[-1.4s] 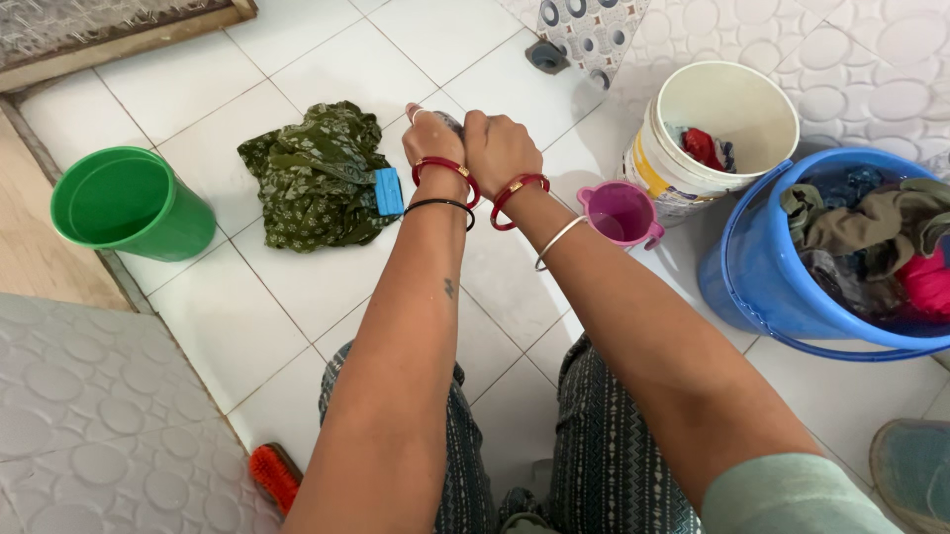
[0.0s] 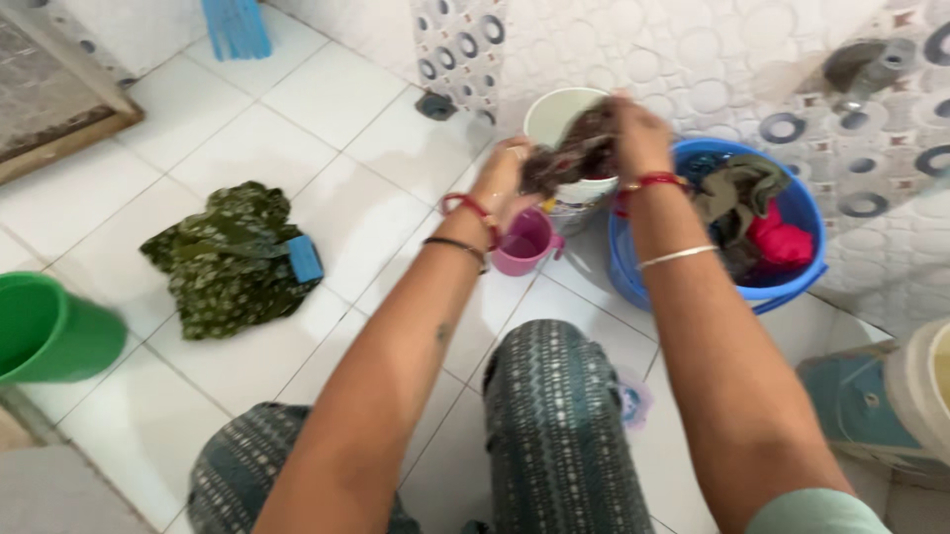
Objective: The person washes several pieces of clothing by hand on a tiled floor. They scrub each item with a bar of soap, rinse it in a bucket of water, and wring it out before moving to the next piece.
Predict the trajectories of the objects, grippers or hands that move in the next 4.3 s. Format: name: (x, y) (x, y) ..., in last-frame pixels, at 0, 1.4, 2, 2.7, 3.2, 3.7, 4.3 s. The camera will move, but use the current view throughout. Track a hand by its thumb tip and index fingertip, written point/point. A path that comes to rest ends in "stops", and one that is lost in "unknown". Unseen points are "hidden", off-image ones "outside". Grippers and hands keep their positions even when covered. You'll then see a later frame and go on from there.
brown patterned cloth: (574, 148) (745, 211) (745, 211) (745, 211) hidden hidden hidden
red heart-print garment: (579, 149) (579, 149) (570, 162) (543, 170) (576, 130) (494, 174) (398, 225)
purple and white cloth: hidden (540, 153) (540, 153) (544, 122) (546, 98) (444, 160) (325, 233)
left hand: (529, 150)/(535, 137) (535, 206)/(555, 174) (536, 206)/(560, 180) (550, 196)/(560, 178) (540, 173)/(556, 167) (428, 153)/(446, 151) (338, 244)/(332, 256)
right hand: (623, 95)/(604, 111) (578, 186)/(571, 185) (557, 191)/(550, 188) (549, 181)/(546, 181) (587, 97)/(586, 91) unknown

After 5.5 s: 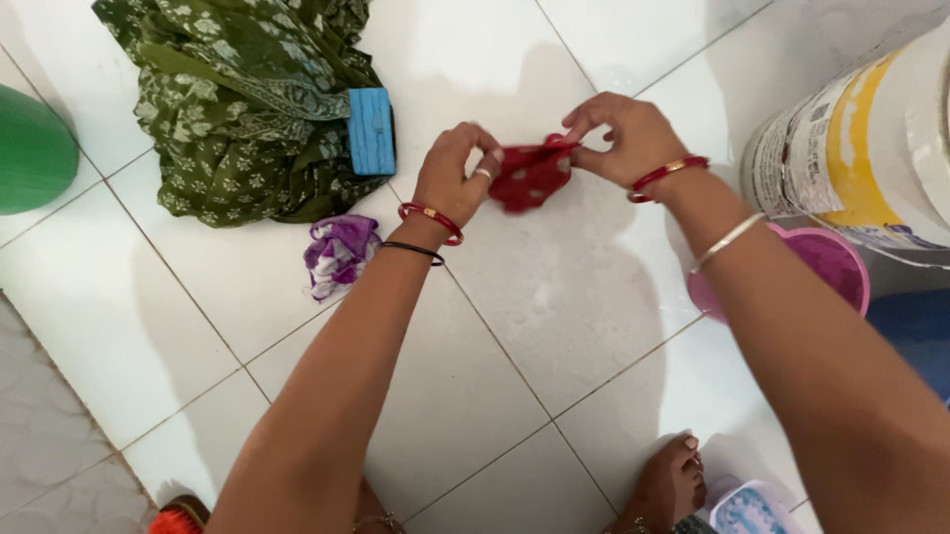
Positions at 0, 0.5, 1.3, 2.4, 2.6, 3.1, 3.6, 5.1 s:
red heart-print garment: (528, 174) (526, 143) (532, 197) (512, 221) (534, 199) (529, 214) (532, 204) (549, 198)
blue soap bar: (371, 131) (371, 131) (371, 131) (518, 117) (496, 243) (511, 157) (565, 121) (449, 121)
left hand: (496, 154)/(490, 154) (508, 125)/(482, 114) (523, 260)/(514, 237) (529, 297)/(462, 219) (525, 297)/(463, 222) (523, 291)/(465, 220) (524, 291)/(468, 220) (522, 288)/(478, 223)
right hand: (571, 157)/(574, 144) (608, 85)/(608, 79) (631, 194)/(618, 203) (522, 134)/(542, 88) (512, 250)/(504, 196) (513, 201)/(524, 147) (551, 154)/(581, 116) (471, 112)/(472, 105)

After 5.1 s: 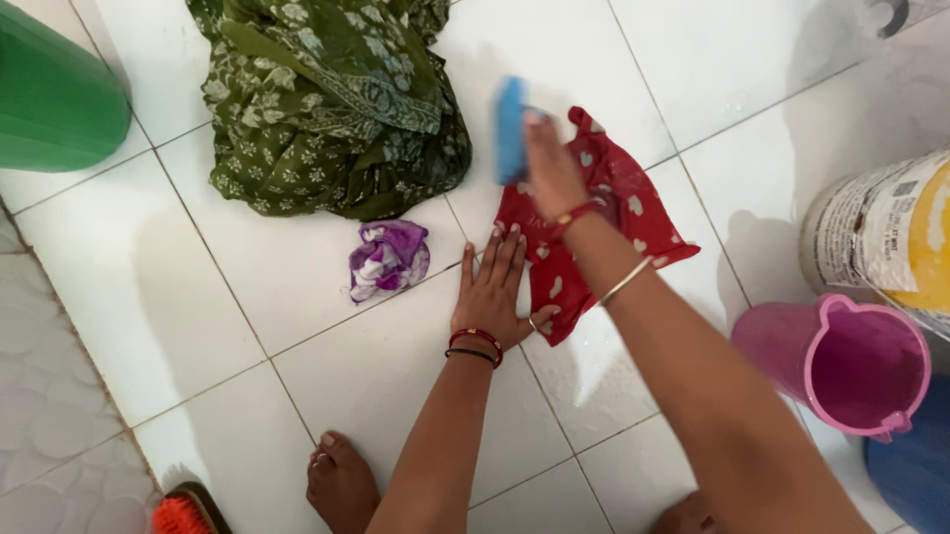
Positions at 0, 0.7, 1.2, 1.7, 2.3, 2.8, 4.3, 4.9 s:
red heart-print garment: (597, 223) (538, 243) (568, 251) (563, 251) (541, 269) (544, 265) (574, 224) (612, 210)
blue soap bar: (511, 131) (397, 141) stops
left hand: (556, 310)/(518, 237) (541, 315)/(536, 298) (536, 310)/(533, 300) (537, 308)/(530, 296) (534, 308)/(531, 291) (533, 306)/(526, 294) (513, 291)/(522, 269) (519, 287)/(520, 237)
right hand: (534, 124)/(530, 115) (534, 182)/(546, 156) (585, 171)/(587, 161) (584, 192)/(590, 185) (536, 263)/(520, 251) (557, 249)/(541, 239) (588, 220)/(596, 173) (560, 255)/(568, 198)

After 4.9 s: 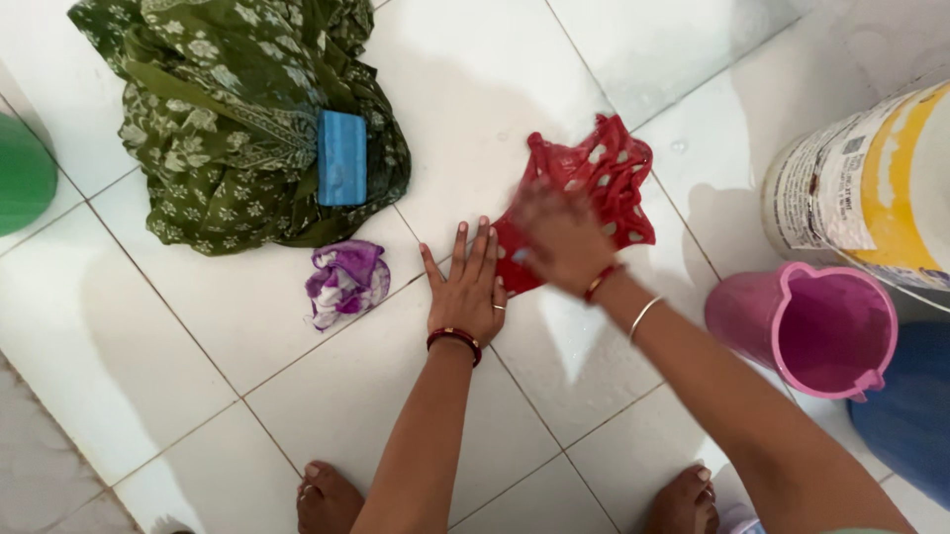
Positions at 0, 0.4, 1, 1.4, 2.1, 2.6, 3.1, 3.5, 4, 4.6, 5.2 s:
red heart-print garment: (582, 193) (593, 193) (572, 204) (571, 200) (540, 201) (546, 204) (560, 193) (557, 192) (540, 194) (535, 208) (537, 197)
left hand: (496, 282)/(491, 231) (497, 282)/(491, 230) (496, 277)/(490, 227) (503, 278)/(496, 235) (509, 283)/(502, 272) stops
right hand: (535, 245)/(536, 186) (518, 250)/(513, 200) (571, 203)/(589, 156) (556, 224)/(565, 169) (547, 191)/(566, 142) (529, 207)/(530, 156) (520, 229)/(505, 186) (530, 231)/(515, 180) (544, 232)/(525, 189) (593, 201)/(602, 191) (520, 232)/(516, 182)

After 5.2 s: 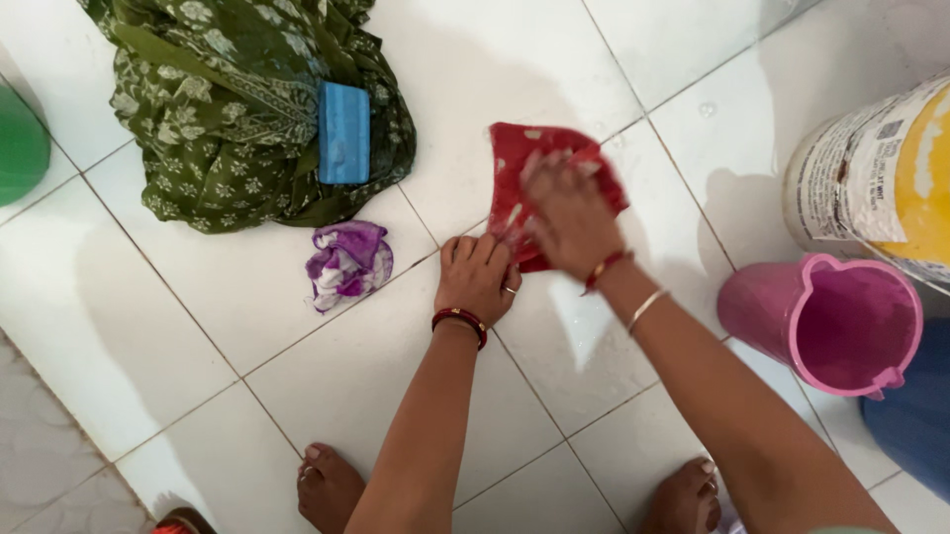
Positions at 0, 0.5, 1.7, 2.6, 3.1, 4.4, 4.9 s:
red heart-print garment: (546, 185) (545, 182) (652, 183) (943, 298) (924, 284) (828, 267) (784, 232)
left hand: (511, 270)/(503, 261) (511, 267)/(504, 259) (582, 127)/(592, 152) (920, 25)/(909, 86) (919, 99)/(855, 165) (743, 56)/(762, 156) (710, 22)/(761, 119)
right hand: (527, 222)/(524, 169) (521, 176)/(519, 119) (644, 187)/(661, 248) unknown

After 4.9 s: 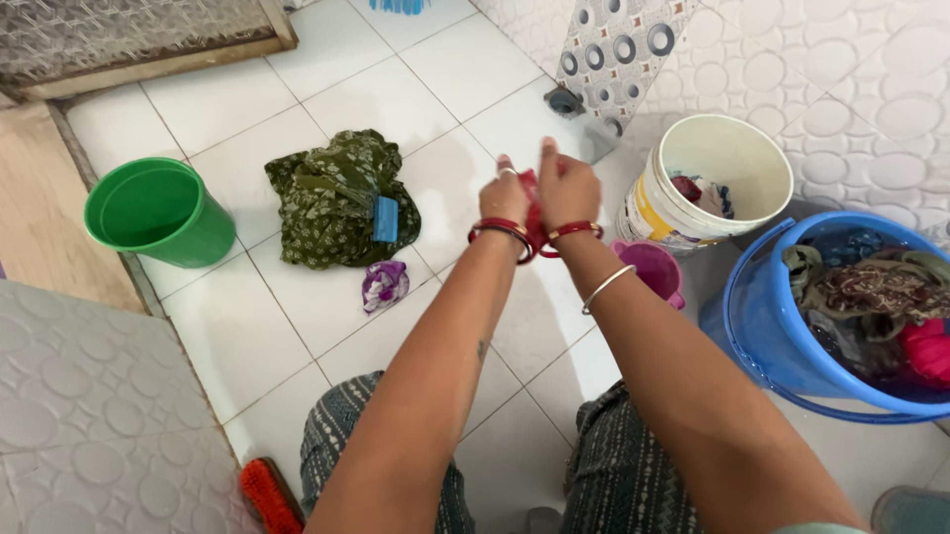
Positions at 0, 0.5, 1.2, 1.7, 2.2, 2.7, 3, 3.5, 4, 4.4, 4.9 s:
red heart-print garment: (531, 200) (527, 195) (536, 219) (570, 194) (556, 210) hidden hidden hidden (545, 187) (530, 212) (538, 225)
left hand: (500, 155)/(530, 181) (504, 154)/(533, 181) (527, 149)/(541, 177) (567, 210)/(568, 170) (544, 213)/(557, 183) (539, 165)/(544, 184) (524, 145)/(539, 184) (509, 151)/(516, 175) (506, 164)/(509, 166) (485, 149)/(496, 157) (519, 138)/(548, 165)
right hand: (540, 138)/(538, 175) (535, 143)/(533, 176) (535, 156)/(534, 184) (591, 124)/(520, 168) (542, 155)/(534, 172) (535, 158)/(538, 174) (533, 161)/(542, 166) (531, 169)/(539, 172) (584, 156)/(579, 160) (542, 152)/(538, 184) (525, 145)/(526, 163)

